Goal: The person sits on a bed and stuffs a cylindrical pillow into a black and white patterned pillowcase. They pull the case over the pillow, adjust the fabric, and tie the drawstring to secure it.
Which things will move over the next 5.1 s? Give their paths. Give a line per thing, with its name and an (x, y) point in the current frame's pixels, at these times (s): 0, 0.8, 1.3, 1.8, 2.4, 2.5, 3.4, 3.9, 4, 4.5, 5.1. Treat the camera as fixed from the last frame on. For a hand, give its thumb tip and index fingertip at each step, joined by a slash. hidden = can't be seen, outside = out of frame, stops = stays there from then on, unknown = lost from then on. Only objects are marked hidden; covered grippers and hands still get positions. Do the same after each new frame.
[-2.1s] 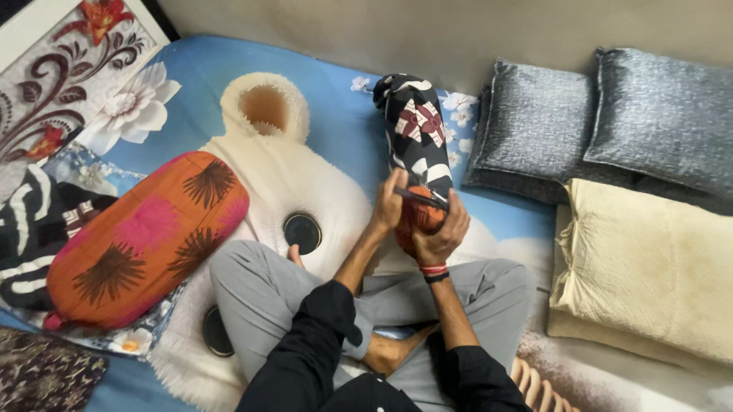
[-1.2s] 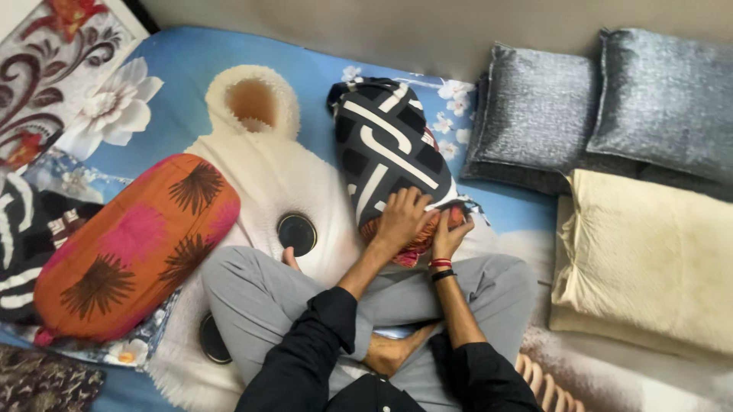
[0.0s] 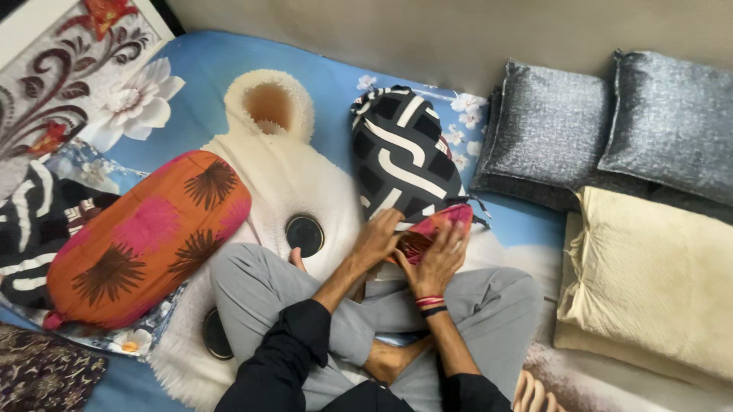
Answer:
black and white patterned pillowcase: (403, 157) (411, 159) (407, 161) (402, 157) (399, 158) (402, 164) (403, 160) (408, 165) (402, 163) (426, 144) (445, 157)
orange and pink cylindrical pillow: (433, 229) (445, 241) (425, 244) (438, 236) (441, 235) (441, 237) (443, 231) (455, 234) (451, 234) (448, 236) (445, 239)
left hand: (401, 232)/(401, 218) (417, 241)/(427, 229) (375, 241)/(382, 223) (367, 228)/(365, 219) (375, 259)/(371, 261) (376, 261)/(371, 266) (386, 252)/(378, 239) (386, 262)/(379, 257) (383, 262)/(376, 255) (439, 220)/(431, 215) (441, 229)/(437, 201)
right hand: (395, 252)/(443, 223) (463, 220)/(460, 203) (457, 248)/(456, 240) (391, 250)/(397, 225) (393, 243)/(394, 230) (386, 244)/(393, 235) (398, 249)/(404, 252) (406, 241)/(412, 244) (399, 243)/(406, 238) (431, 218)/(439, 226) (448, 248)/(446, 247)

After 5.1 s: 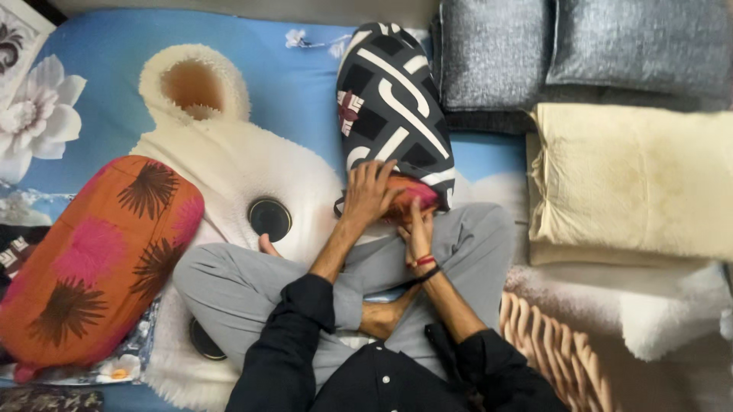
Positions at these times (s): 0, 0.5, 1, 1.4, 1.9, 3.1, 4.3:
black and white patterned pillowcase: (393, 111) (363, 122) (378, 120) (354, 128) (346, 118) (355, 94) (358, 121)
orange and pink cylindrical pillow: (410, 197) (415, 198) (394, 206) (376, 213) (391, 198) (402, 182) (365, 212)
left hand: (401, 189)/(392, 160) (403, 198)/(393, 199) (435, 214)/(434, 194) (361, 204)/(375, 182) (324, 210)/(317, 193) (394, 181)/(378, 147) (424, 201)/(426, 195)
right hand: (416, 204)/(415, 204) (406, 197)/(409, 194) (414, 190)/(421, 182) (385, 200)/(389, 194) (357, 217)/(346, 201) (399, 179)/(422, 161) (381, 201)/(389, 193)

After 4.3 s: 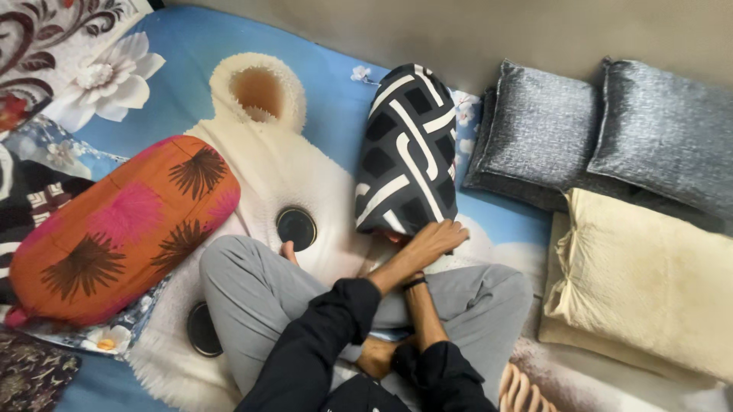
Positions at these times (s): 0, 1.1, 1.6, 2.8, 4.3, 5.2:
black and white patterned pillowcase: (408, 152) (406, 148) (403, 148) (399, 158) (367, 152) (354, 157)
orange and pink cylindrical pillow: (394, 238) hidden hidden hidden (374, 232) hidden
left hand: (457, 241)/(461, 235) (383, 234)/(378, 225) (412, 221)/(413, 203) (370, 265)/(366, 251) (364, 233)/(363, 227) (386, 249)/(386, 253)
right hand: (408, 231)/(419, 226) (397, 230)/(401, 230) (399, 230)/(404, 224) (394, 225)/(401, 213) (369, 226)/(409, 178) (425, 232)/(426, 206)

